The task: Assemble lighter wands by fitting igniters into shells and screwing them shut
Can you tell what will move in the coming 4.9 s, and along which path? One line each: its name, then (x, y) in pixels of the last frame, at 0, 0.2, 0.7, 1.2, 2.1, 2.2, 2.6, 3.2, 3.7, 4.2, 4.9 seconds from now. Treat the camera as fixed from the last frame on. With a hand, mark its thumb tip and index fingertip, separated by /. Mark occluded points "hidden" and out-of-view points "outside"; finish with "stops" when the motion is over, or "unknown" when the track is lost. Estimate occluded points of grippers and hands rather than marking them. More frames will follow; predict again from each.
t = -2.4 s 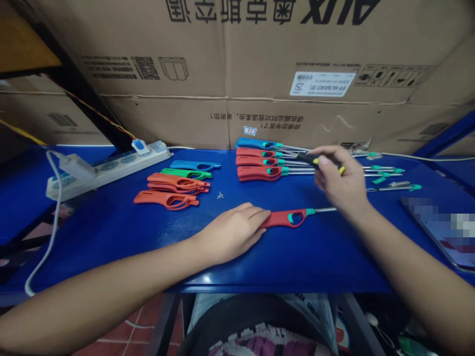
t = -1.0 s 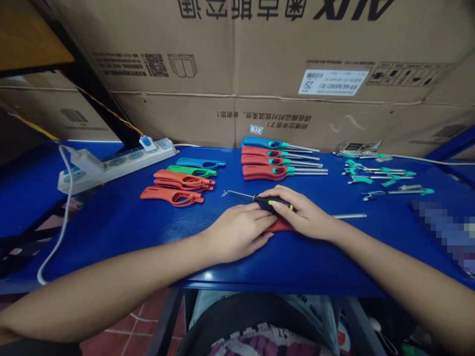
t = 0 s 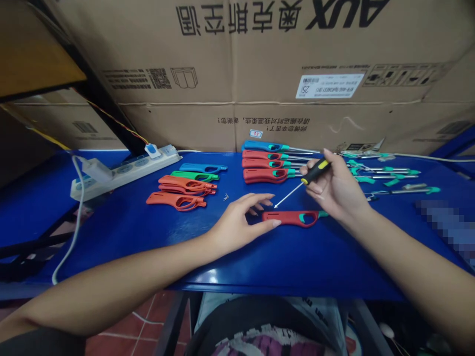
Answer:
red lighter wand: (301, 218) (298, 218) (298, 218) (299, 217) (281, 217) (283, 218) (289, 217) (298, 218) (295, 220) (290, 221) (297, 218)
black and yellow screwdriver: (308, 178) (305, 184) (305, 186) (307, 186) (286, 190) (289, 188) (300, 186) (319, 178) (308, 185) (301, 194) (298, 198)
small silver screw: (275, 207) (273, 214) (273, 214) (274, 216) (281, 230) (281, 227) (278, 226) (288, 213) (281, 217) (278, 220) hidden
left hand: (279, 224)/(277, 199) (280, 222)/(279, 220) (278, 220)/(276, 223) (278, 222)/(277, 221) (282, 236)/(283, 238) (282, 232)/(281, 234) (282, 231)/(281, 218) (273, 229)/(279, 210) (273, 232)/(280, 214) (275, 233)/(281, 215) (274, 232)/(279, 220)
right hand: (322, 145)/(313, 165) (312, 155)/(308, 173) (308, 164)/(309, 176) (310, 163)/(313, 175) (281, 201)/(268, 161) (280, 198)/(276, 155) (288, 192)/(299, 155) (305, 182)/(328, 147) (293, 193)/(315, 158) (286, 205)/(306, 169) (283, 211)/(304, 177)

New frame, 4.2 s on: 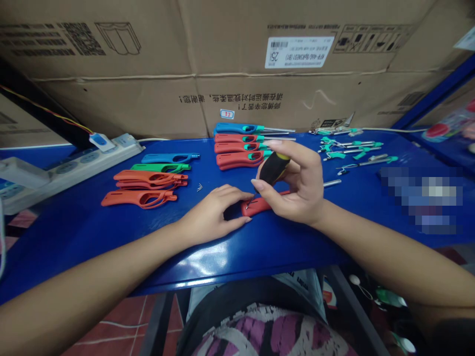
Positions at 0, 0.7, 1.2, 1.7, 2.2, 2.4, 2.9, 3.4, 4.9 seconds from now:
black and yellow screwdriver: (267, 175) (264, 180) (255, 177) (254, 179) (254, 178) (254, 174) (257, 174) (257, 174) (271, 171)
left hand: (251, 219)/(256, 200) (250, 217)/(254, 205) (250, 218)/(253, 204) (250, 217)/(250, 207) (250, 218)/(252, 204) stops
right hand: (255, 189)/(269, 146) (252, 196)/(266, 155) (253, 194)/(244, 148) (247, 195)/(245, 150) (248, 192)/(245, 150) (249, 190)/(245, 145) (254, 185)/(247, 140) (258, 177)/(246, 148) (257, 180)/(250, 152)

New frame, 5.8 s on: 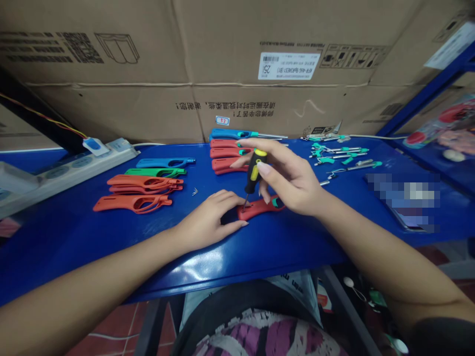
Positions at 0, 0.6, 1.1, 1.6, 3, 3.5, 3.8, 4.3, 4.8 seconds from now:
red lighter wand: (270, 205) (268, 204) (266, 205) (268, 204) (268, 206) (267, 211) (257, 214) (259, 208) (275, 205)
black and yellow screwdriver: (253, 176) (263, 175) (251, 178) (260, 178) (262, 181) (256, 183) (253, 185) (247, 191) (322, 117)
right hand: (257, 172)/(241, 151) (253, 179)/(245, 156) (258, 170)/(239, 150) (252, 180)/(244, 156) (252, 182)/(241, 160) (247, 192)/(240, 170) (241, 197)/(236, 174) (236, 198)/(228, 174) (324, 105)/(328, 84)

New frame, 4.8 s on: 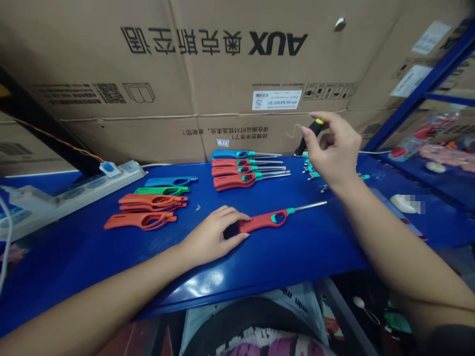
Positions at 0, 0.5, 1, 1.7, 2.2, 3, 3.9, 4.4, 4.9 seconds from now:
red lighter wand: (272, 219) (265, 217) (262, 215) (248, 152) (240, 159) stops
black and yellow screwdriver: (306, 141) (316, 148) (304, 171) (303, 172) (303, 170) (302, 171) hidden hidden hidden
blue shell half: (171, 180) (171, 180) (171, 180) (171, 180) (171, 180) (171, 180) (170, 182) (182, 176) (250, 198)
blue shell half: (171, 183) (171, 183) (171, 183) (171, 183) (171, 183) (171, 183) (170, 184) (182, 178) (249, 201)
left hand: (247, 234)/(252, 222) (240, 229)/(243, 217) (243, 230)/(243, 214) (226, 163)/(223, 160) (222, 163)/(222, 159) (217, 162)/(216, 158) (188, 179)/(180, 179) (185, 171)/(181, 167) (240, 205)/(238, 206)
right hand: (305, 133)/(308, 117) (310, 147)/(312, 142) (300, 176)/(302, 173) (300, 175)/(302, 174) (300, 175)/(302, 172) (298, 174)/(302, 174) (296, 161)/(300, 163) (292, 162)/(292, 165) (287, 169)/(284, 171)

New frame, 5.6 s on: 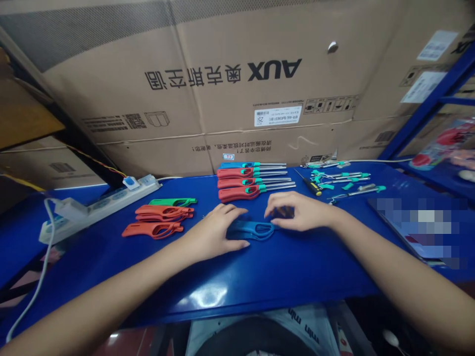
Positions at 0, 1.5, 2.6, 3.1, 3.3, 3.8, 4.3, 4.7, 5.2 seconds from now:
blue shell half: (252, 229) (263, 243) (258, 232) (260, 230) (260, 231) (256, 230) stops
blue shell half: (251, 234) (248, 222) (248, 219) (246, 214) stops
igniter assembly with metal tube: (360, 191) (360, 191) (360, 191) (360, 191) (360, 191) (356, 192) (352, 193) (348, 178) (283, 184)
left hand: (248, 243)/(251, 214) (241, 228)/(239, 210) (243, 232)/(246, 225) (247, 243)/(254, 229) (246, 241)/(252, 229) (244, 239)/(250, 228) (246, 240)/(248, 227) (244, 238)/(249, 230) (239, 234)/(239, 225)
right hand: (274, 223)/(267, 220) (274, 236)/(290, 233) (272, 224)/(267, 223) (268, 220)/(265, 224) (270, 225)/(267, 223) (291, 190)/(288, 191) (359, 194)/(350, 193) (348, 182)/(347, 180) (285, 185)/(282, 183)

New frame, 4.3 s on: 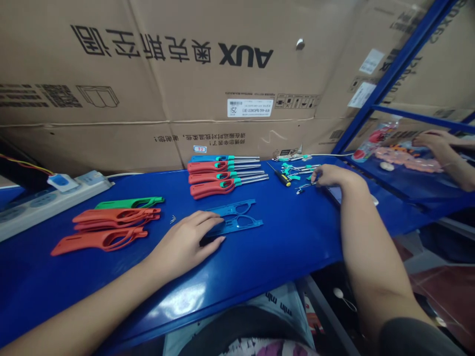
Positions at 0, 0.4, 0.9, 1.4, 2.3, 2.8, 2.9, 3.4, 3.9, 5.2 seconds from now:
blue shell half: (233, 225) (233, 225) (233, 225) (217, 224) (211, 232) (208, 237) (209, 237) (230, 224) stops
igniter assembly with metal tube: (313, 183) (310, 170) (258, 177) (235, 220) (228, 228) (230, 227) (233, 225) (241, 209) (250, 209) (250, 213)
left hand: (223, 237)/(225, 223) (221, 234)/(226, 226) (215, 232)/(215, 222) (222, 231)/(225, 216) (221, 235)/(225, 229) (225, 234)/(227, 232) (226, 235)/(227, 232) (218, 220)/(224, 215) (221, 220)/(224, 214) (220, 223)/(224, 222)
right hand: (320, 184)/(312, 183) (311, 174)/(310, 171) (260, 178)/(258, 176) (233, 228)/(231, 224) (235, 233)/(231, 232) (236, 229)/(234, 228) (236, 230)/(235, 229) (240, 213)/(259, 212) (250, 213)/(268, 210) (256, 211)/(258, 217)

